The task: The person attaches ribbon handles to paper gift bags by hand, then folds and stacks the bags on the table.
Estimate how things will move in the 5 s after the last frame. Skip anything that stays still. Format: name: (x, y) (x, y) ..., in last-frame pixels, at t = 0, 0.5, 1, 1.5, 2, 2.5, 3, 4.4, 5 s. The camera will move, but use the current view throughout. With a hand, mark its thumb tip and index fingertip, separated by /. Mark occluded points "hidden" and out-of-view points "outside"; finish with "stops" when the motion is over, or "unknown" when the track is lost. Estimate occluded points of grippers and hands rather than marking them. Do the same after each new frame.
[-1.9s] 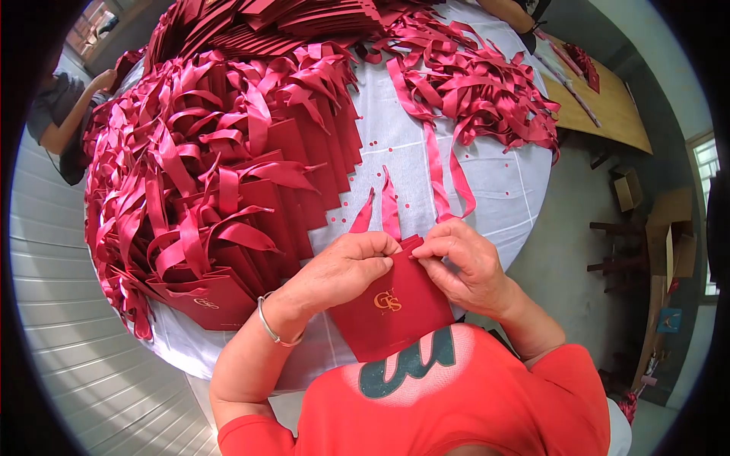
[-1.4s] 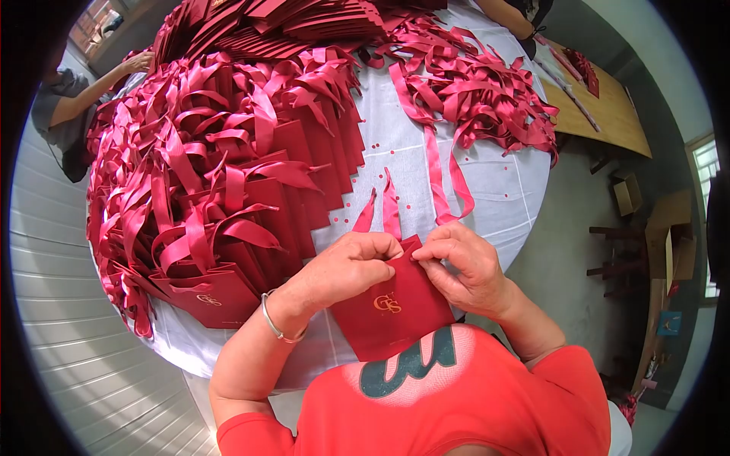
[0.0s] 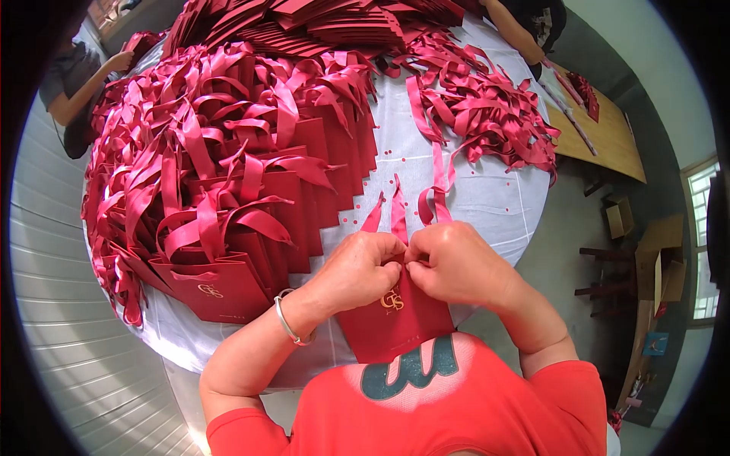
red gift bag with gold logo: (395, 310) (397, 310) (398, 308) (398, 308) (397, 307) (395, 306) (398, 309) (411, 317) (402, 310)
pink satin ribbon: (431, 199) (441, 194) (488, 232) (494, 178) (469, 181) (441, 233) (469, 198) (462, 253) (441, 237)
left hand: (389, 265)/(404, 259) (394, 265)/(404, 257) (410, 262)/(397, 257) (407, 263)/(396, 259) (406, 264)/(395, 261) (403, 265)/(394, 263) (408, 266)/(404, 256) (418, 283)/(401, 264) (412, 273)/(394, 264)
right hand: (417, 263)/(419, 261) (420, 264)/(423, 250) (523, 228)/(510, 225) (559, 92)/(560, 81) (541, 71)/(536, 56) (451, 212)/(441, 176) (422, 249)/(421, 241) (412, 268)/(424, 272) (397, 183)/(398, 186)

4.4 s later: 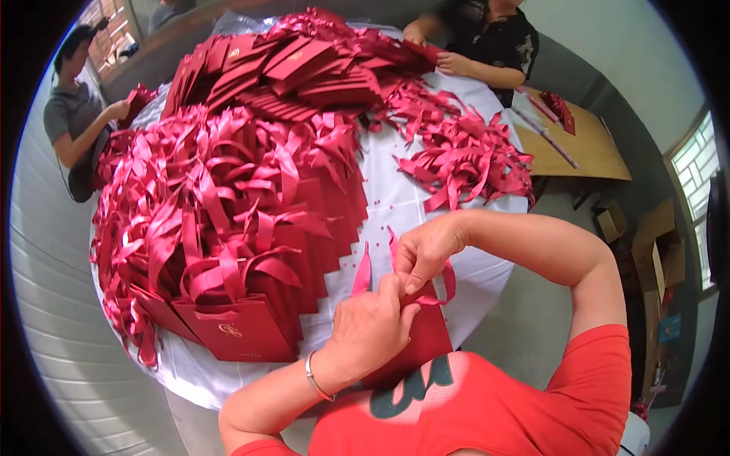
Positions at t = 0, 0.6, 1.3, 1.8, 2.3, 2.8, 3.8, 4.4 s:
red gift bag with gold logo: (411, 339) (403, 335) (401, 334) (404, 335) (399, 339) (396, 336) (419, 292) (402, 354)
pink satin ribbon: (448, 279) (430, 270) (440, 276) (443, 272) (444, 266) (429, 322) (399, 359) (420, 327)
left hand: (413, 309)/(396, 294) (408, 303)/(391, 296) (406, 301)/(392, 287) (393, 302)/(390, 286) (392, 297)/(395, 287) (396, 293)/(409, 283) (400, 318)/(401, 302) (412, 325)/(409, 297)
right hand: (407, 298)/(417, 300) (387, 228)/(388, 230) (435, 217)/(434, 214) (474, 231)/(484, 235) (487, 220)/(487, 217) (464, 373)/(472, 354) (384, 383)/(397, 365) (413, 344)/(409, 326)

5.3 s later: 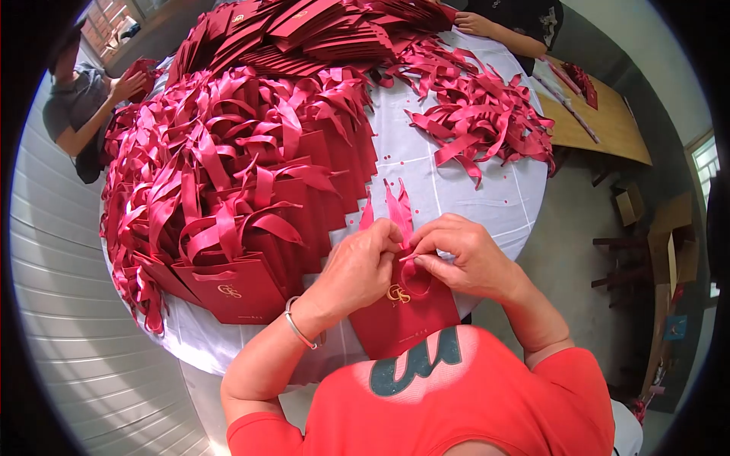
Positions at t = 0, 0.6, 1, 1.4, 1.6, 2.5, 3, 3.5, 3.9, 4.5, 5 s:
red gift bag with gold logo: (405, 308) (400, 303) (397, 305) (387, 312) (383, 313) (382, 321) (414, 274) (403, 319) (403, 308) stops
pink satin ribbon: (415, 285) (420, 284) (408, 285) (400, 289) (395, 293) hidden hidden hidden (386, 310) (400, 315) (399, 319)
left hand: (389, 251)/(394, 239) (353, 273)/(362, 266) (352, 277)/(364, 279) (352, 277)/(362, 276) (351, 280)/(361, 280) (349, 279)/(358, 280) (349, 280)/(358, 281) (349, 283)/(358, 283) (360, 290)/(352, 279) (358, 295)/(348, 284) (357, 299)/(370, 287)
right hand: (422, 260)/(422, 254) (423, 256)/(423, 252) (415, 261)/(413, 255) (385, 285)/(374, 279) (380, 285)/(371, 280) (369, 297)/(374, 296) (363, 296)/(368, 289) (366, 293)/(369, 282) (365, 279)/(364, 266) (360, 284)/(354, 278) (392, 276)/(383, 263)

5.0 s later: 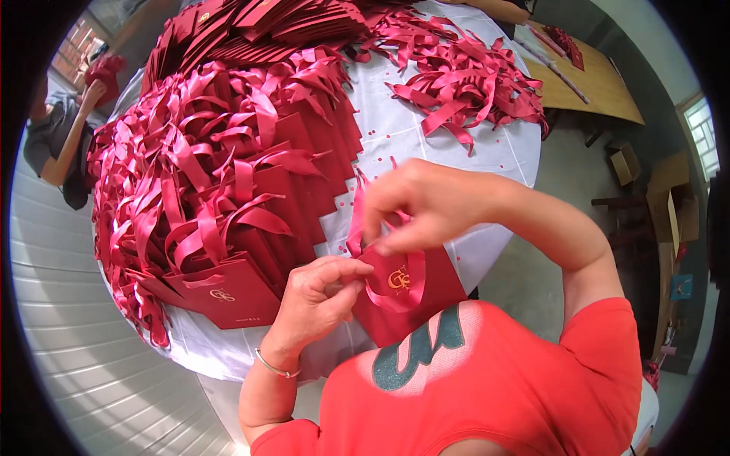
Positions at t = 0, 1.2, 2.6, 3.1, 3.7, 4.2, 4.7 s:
red gift bag with gold logo: (405, 287) (399, 284) (414, 284) (416, 282) (420, 280) (422, 286) (425, 291)
pink satin ribbon: (401, 303) (404, 294) (420, 285) (401, 249) (401, 248) (405, 253) (409, 258)
left hand: (356, 285)/(368, 270) (362, 279)/(366, 270) (381, 272)/(384, 265) (380, 269)/(375, 252) (373, 266)/(371, 246) (374, 269)/(353, 249) (393, 267)/(382, 271)
right hand: (389, 258)/(378, 244) (423, 262)/(398, 255) (366, 216)/(371, 214) (358, 160)/(359, 160) (436, 197)/(433, 195) (439, 232)/(440, 221) (440, 244)/(439, 242)

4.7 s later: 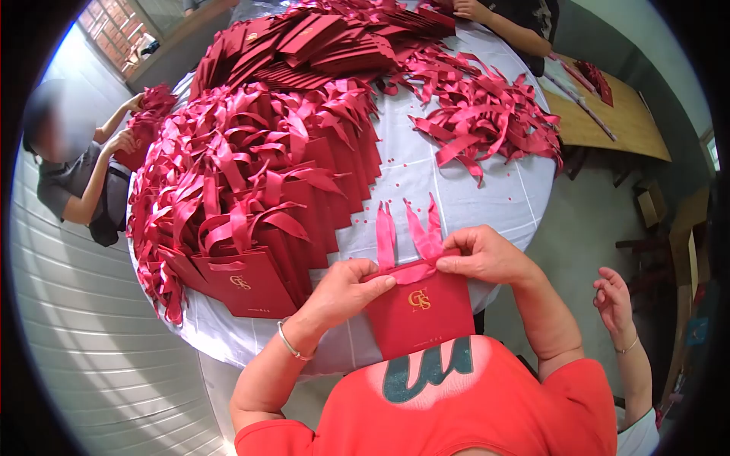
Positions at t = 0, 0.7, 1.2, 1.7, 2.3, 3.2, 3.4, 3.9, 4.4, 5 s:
red gift bag with gold logo: (420, 306) (225, 300) (248, 307) (251, 293) (248, 302) stops
pink satin ribbon: (408, 274) (208, 262) (231, 283) (233, 273) (233, 283) stops
thin stack of flat red bags: (310, 34) (310, 34) (310, 34) (310, 34) (310, 34) (303, 43) (312, 32) (419, 71) (400, 237) (401, 234)
left hand: (392, 279)/(384, 283) (181, 277)/(169, 260) (287, 317)/(205, 303) (276, 308)/(205, 290) (357, 282)/(343, 238) (402, 293)/(405, 271) (402, 296)/(403, 274) (397, 273)/(380, 234) (381, 263)/(357, 220) unknown
right hand: (437, 263)/(438, 262) (251, 274)/(257, 252) (279, 291)/(256, 262) (408, 192)/(403, 173) (394, 100)/(395, 85) (309, 40)/(329, 31) (322, 23)/(329, 23) (447, 51)/(427, 42) (373, 182)/(347, 161) (361, 67)/(365, 36)

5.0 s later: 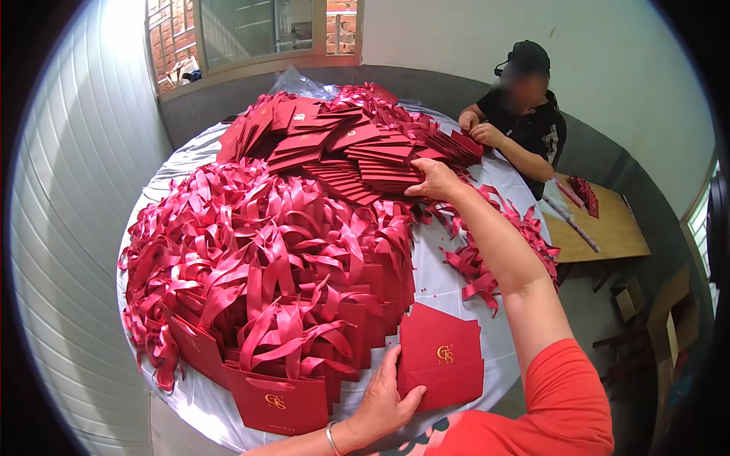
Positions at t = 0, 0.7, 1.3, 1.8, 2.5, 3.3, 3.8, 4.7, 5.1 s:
thin stack of flat red bags: (440, 360) (440, 357) (442, 358) (421, 391) stops
thick stack of flat red bags: (383, 153) (385, 149) (441, 165) (477, 205) (429, 349) (461, 343) (454, 403) (422, 375) (456, 383)
right hand: (407, 191)/(414, 159) (422, 163)/(409, 146) (469, 182)/(465, 172) (500, 239)/(497, 226) (484, 359)/(476, 346) (517, 348)/(517, 339) (507, 378)/(504, 380) (531, 321)/(502, 316) (497, 384)/(505, 352)

